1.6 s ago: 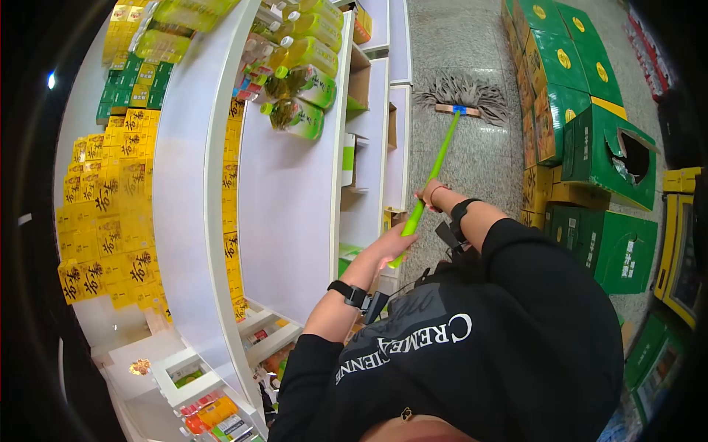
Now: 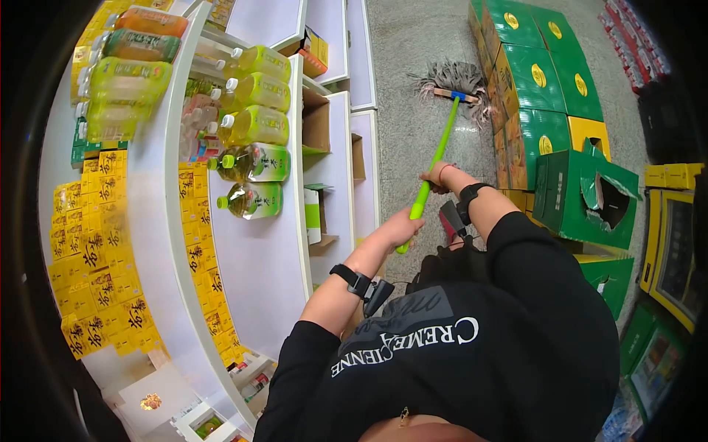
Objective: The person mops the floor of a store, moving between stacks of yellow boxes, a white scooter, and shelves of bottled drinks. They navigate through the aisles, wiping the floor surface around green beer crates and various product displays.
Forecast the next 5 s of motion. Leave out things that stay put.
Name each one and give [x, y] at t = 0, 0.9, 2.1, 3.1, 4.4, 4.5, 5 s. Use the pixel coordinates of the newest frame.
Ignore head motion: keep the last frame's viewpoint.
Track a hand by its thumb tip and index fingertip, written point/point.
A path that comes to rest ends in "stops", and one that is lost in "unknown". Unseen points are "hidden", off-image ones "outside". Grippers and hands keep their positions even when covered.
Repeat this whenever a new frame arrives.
string mop with green handle: [442, 144] [405, 226] [392, 85] [379, 170] [405, 48] [410, 43] [417, 39]
left hand: [425, 222]/[420, 222] [371, 330]/[371, 328] [387, 153]/[389, 158] [363, 269]/[367, 268] [414, 87]/[416, 97] [425, 83]/[426, 93] [458, 69]/[456, 84]
right hand: [419, 178]/[429, 188] [398, 281]/[390, 275] [382, 130]/[393, 135] [368, 226]/[383, 233] [407, 86]/[408, 91] [417, 79]/[415, 86] [463, 89]/[465, 79]

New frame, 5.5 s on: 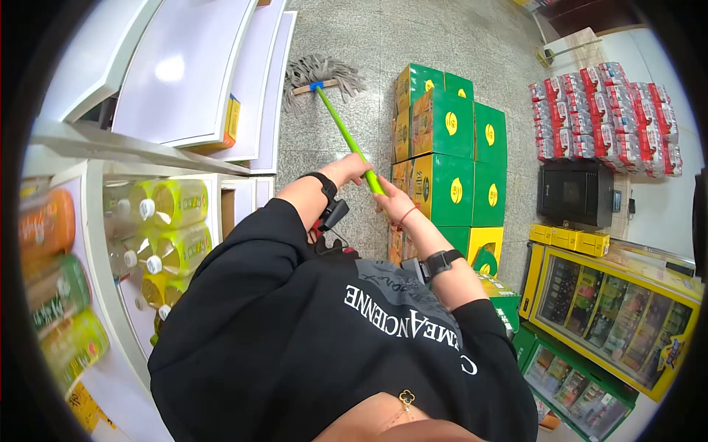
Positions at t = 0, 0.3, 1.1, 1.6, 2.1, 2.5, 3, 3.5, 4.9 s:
string mop with green handle: [338, 122] [349, 122] [401, 237] [391, 155] [383, 65] [386, 80] [402, 138] [397, 94] [397, 52]
left hand: [375, 167]/[367, 173] [384, 162]/[375, 167] [429, 283]/[415, 278] [424, 205]/[409, 209] [413, 117]/[399, 120] [415, 135]/[403, 136] [442, 191]/[428, 192] [429, 140]/[415, 143] [427, 92]/[413, 94]
right hand: [375, 198]/[380, 178] [396, 202]/[398, 186] [439, 330]/[442, 311] [434, 250]/[436, 233] [418, 135]/[421, 127] [424, 159]/[428, 146] [463, 243]/[462, 227] [455, 174]/[453, 161] [459, 115]/[457, 106]

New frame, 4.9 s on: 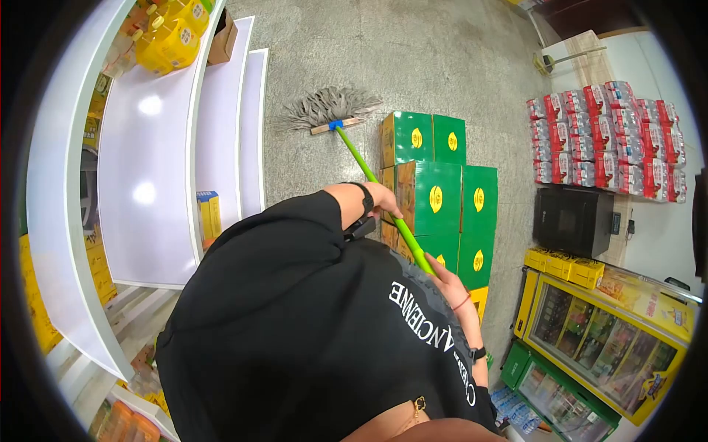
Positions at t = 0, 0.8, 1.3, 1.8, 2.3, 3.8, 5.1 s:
string mop with green handle: [365, 168] [351, 98] [340, 29] [355, 50] [384, 91] [404, 18] [459, 17]
left hand: [401, 218]/[388, 207] [383, 134]/[372, 141] [365, 55]/[357, 65] [385, 84]/[372, 94] [414, 143]/[400, 146] [417, 55]/[405, 59] [460, 48]/[452, 50]
right hand: [427, 275]/[429, 255] [407, 173]/[408, 158] [375, 72]/[380, 68] [401, 94]/[403, 90] [445, 173]/[445, 162] [428, 55]/[431, 58] [461, 35]/[464, 39]

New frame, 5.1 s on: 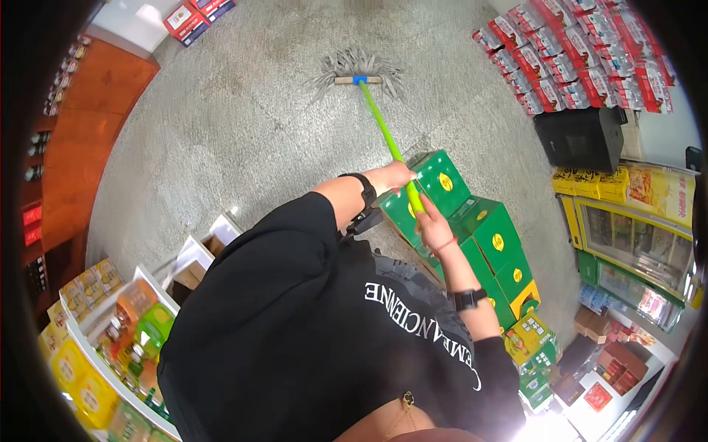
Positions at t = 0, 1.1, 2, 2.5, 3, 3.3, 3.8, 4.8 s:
string mop with green handle: [382, 124] [366, 73] [457, 22] [474, 11] [496, 22] [515, 23] [519, 36] [580, 99]
left hand: [416, 176]/[407, 181] [306, 135]/[305, 112] [455, 34]/[446, 40] [469, 32]/[462, 39] [510, 53]/[501, 56] [528, 48]/[515, 50] [516, 65]/[512, 64] [580, 123]/[576, 122]
right hand: [419, 212]/[422, 195] [359, 95]/[360, 109] [437, 25]/[432, 36] [497, 46]/[488, 48] [556, 69]/[549, 64] [568, 61]/[561, 56] [579, 78]/[573, 71] [616, 148]/[613, 141]

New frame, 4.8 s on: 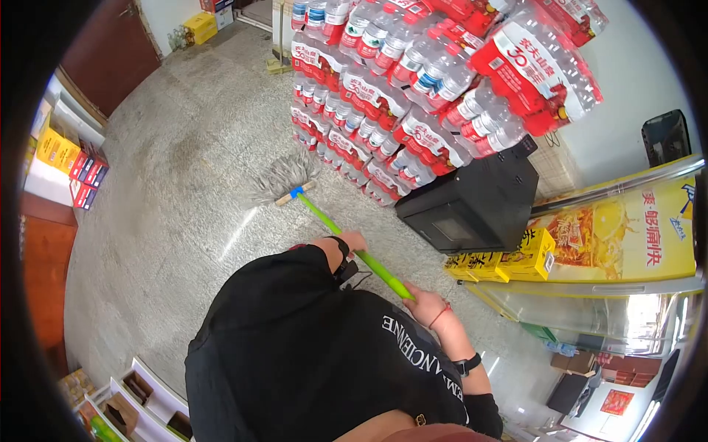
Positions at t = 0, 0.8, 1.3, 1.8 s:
string mop with green handle: [329, 223] [308, 183] [319, 167] [390, 227]
left hand: [366, 248]/[359, 250] [352, 204]/[346, 213] [360, 187]/[353, 196] [421, 237]/[414, 244]
right hand: [405, 301]/[407, 280] [370, 236]/[364, 215] [386, 216]/[380, 197] [467, 271]/[457, 254]

